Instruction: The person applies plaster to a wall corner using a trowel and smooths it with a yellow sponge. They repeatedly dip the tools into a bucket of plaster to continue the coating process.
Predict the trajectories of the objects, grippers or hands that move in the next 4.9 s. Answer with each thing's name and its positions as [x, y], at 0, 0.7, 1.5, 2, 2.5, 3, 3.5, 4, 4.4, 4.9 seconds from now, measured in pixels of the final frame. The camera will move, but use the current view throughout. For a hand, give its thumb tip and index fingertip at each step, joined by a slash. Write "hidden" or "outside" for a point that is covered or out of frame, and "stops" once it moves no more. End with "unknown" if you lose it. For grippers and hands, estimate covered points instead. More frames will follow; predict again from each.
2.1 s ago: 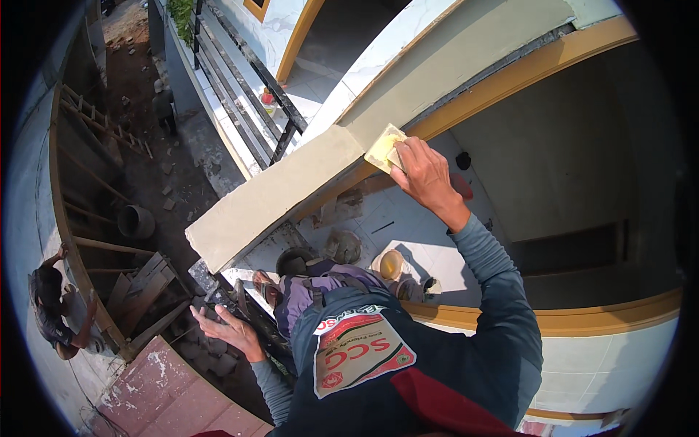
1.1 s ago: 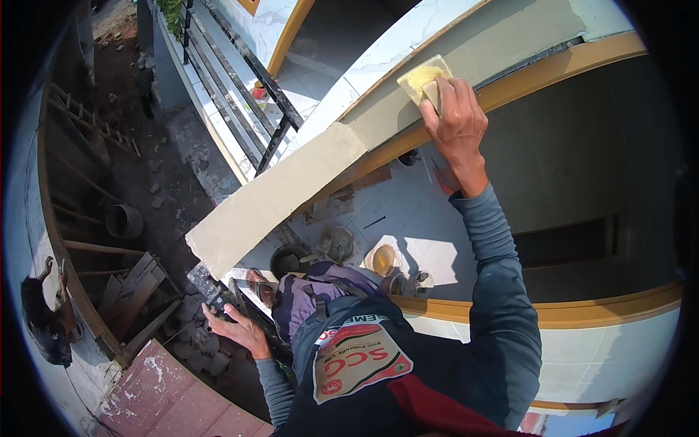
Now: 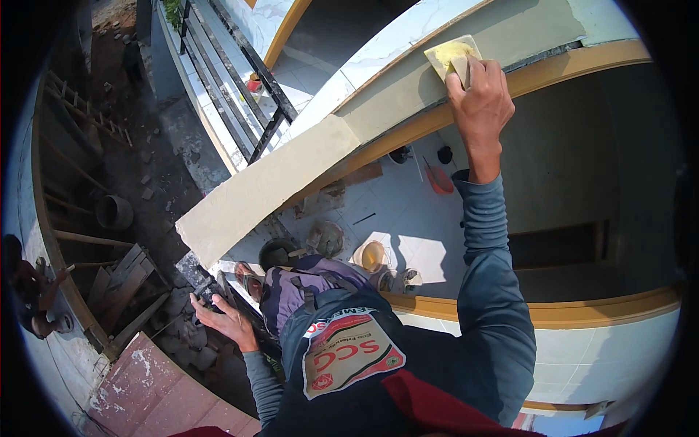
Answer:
yellow sponge float: [457, 63] [396, 111] [388, 142] [401, 128] [419, 116] [428, 112] [445, 138] [443, 142] [395, 156] [377, 168]
right hand: [449, 81]/[460, 70] [401, 122]/[407, 108] [386, 150]/[387, 135] [392, 140]/[393, 128] [409, 131]/[413, 117] [423, 127]/[430, 112] [455, 136]/[458, 124] [450, 141]/[444, 125] [405, 152]/[404, 140] [387, 163]/[381, 153]

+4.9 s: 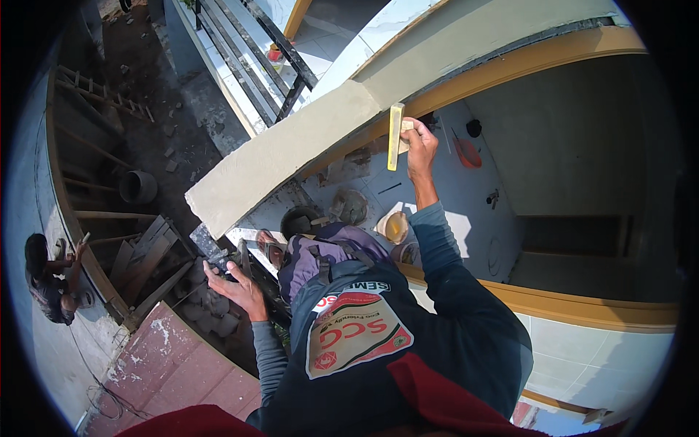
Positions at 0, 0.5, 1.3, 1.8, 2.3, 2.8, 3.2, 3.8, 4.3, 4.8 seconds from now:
yellow sponge float: [398, 135] [391, 108] [397, 84] [411, 96] [360, 106] [389, 91] [348, 121] [363, 83] [344, 103] [367, 81]
right hand: [407, 130]/[401, 120] [398, 121]/[397, 106] [381, 91]/[387, 90] [396, 103]/[400, 100] [365, 103]/[370, 86] [395, 93]/[401, 76] [360, 113]/[363, 100] [368, 95]/[375, 78] [352, 106]/[355, 92] [378, 87]/[384, 70]

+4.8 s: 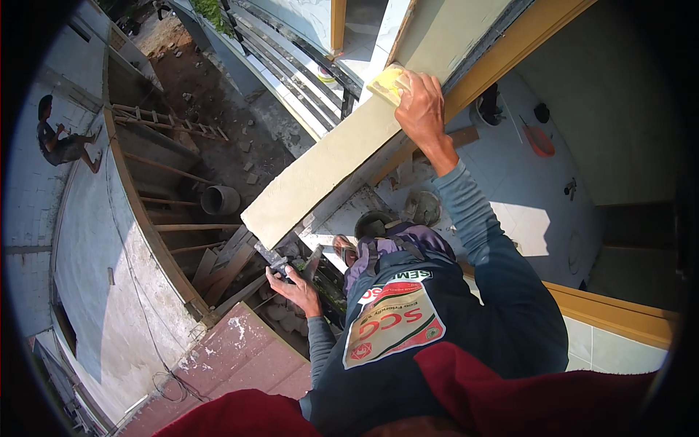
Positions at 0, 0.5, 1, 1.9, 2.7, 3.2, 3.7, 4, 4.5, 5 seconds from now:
yellow sponge float: [393, 88] [382, 112] [386, 116] [377, 110] [411, 121] [391, 113] [383, 109] [390, 114] [387, 132] [405, 145]
left hand: [287, 267]/[267, 269] [274, 172]/[265, 152] [369, 71]/[375, 89] [367, 71]/[373, 92] [371, 86]/[379, 89] [364, 91]/[373, 84] [361, 92]/[369, 83] [363, 87]/[374, 81] [359, 99]/[371, 94] [364, 114]/[376, 94]
right hand: [406, 92]/[407, 74] [392, 115]/[392, 101] [396, 121]/[396, 105] [387, 114]/[387, 98] [425, 125]/[425, 106] [400, 118]/[400, 99] [394, 114]/[393, 99] [401, 119]/[399, 102] [399, 130]/[396, 115] [417, 150]/[416, 130]

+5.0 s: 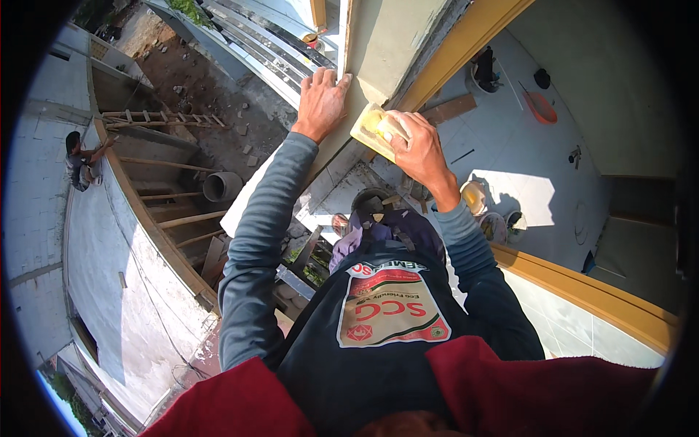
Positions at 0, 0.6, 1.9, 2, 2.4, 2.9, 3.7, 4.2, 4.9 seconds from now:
yellow sponge float: [380, 131] [381, 138] [369, 121] [359, 106] [343, 93] [440, 206] [443, 220] [426, 202] [454, 192]
left hand: [338, 99]/[348, 77] [336, 99]/[347, 73] [322, 83]/[327, 73] [321, 81]/[326, 74] [327, 76]/[324, 74] [320, 89]/[310, 73] [408, 249]/[403, 247] [398, 265]/[394, 263] [393, 257]/[387, 254]
right hand: [394, 136]/[391, 114] [395, 140]/[394, 119] [383, 125]/[382, 104] [371, 113]/[370, 94] [353, 106]/[356, 88] [449, 209]/[453, 196] [442, 214]/[442, 217] [430, 198]/[432, 200] [459, 190]/[453, 190]

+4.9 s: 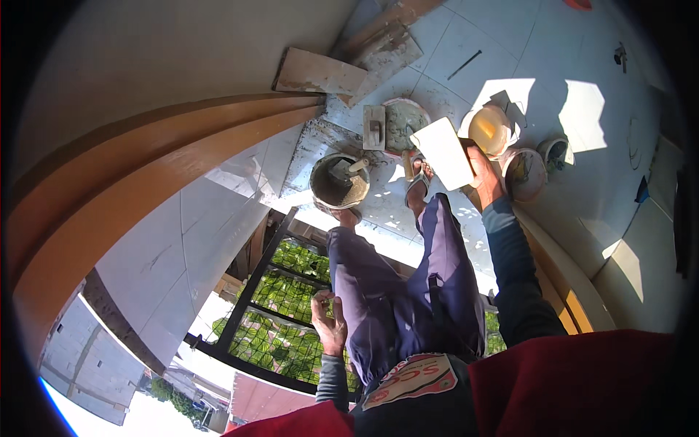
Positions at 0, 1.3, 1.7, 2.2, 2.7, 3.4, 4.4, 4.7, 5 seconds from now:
yellow sponge float: [444, 154] [114, 284] [91, 256] [93, 248] [109, 293] [89, 251] [96, 239] [99, 251] [108, 296]
left hand: [336, 300]/[329, 296] [88, 193]/[85, 164] [81, 206]/[78, 181] [80, 208]/[79, 180] [84, 205]/[81, 177] [93, 211]/[83, 177] [88, 216]/[82, 182] [89, 213]/[82, 176] [92, 215]/[83, 176]
right hand: [453, 148]/[443, 149] [110, 287]/[88, 263] [96, 265]/[72, 245] [97, 255]/[78, 236] [108, 301]/[87, 279] [94, 254]/[67, 244] [97, 246]/[77, 225] [96, 260]/[79, 232] [111, 304]/[90, 285]

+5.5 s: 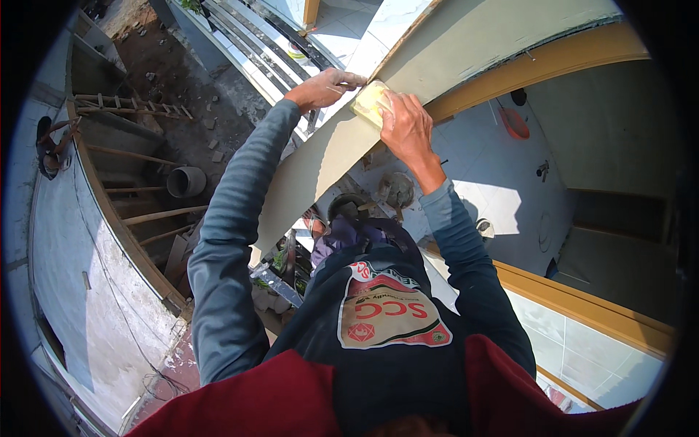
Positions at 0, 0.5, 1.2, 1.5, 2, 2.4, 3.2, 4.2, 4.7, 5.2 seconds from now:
yellow sponge float: [375, 106] [394, 91] [347, 131] [381, 132] [396, 130] [383, 118] [414, 112] [516, 30] [454, 65] [437, 100]
right hand: [385, 110]/[388, 94] [405, 101]/[411, 82] [366, 129]/[362, 110] [392, 137]/[390, 118] [409, 130]/[408, 113] [396, 127]/[399, 109] [422, 117]/[421, 96] [498, 64]/[501, 36] [438, 96]/[437, 79] [446, 106]/[458, 88]

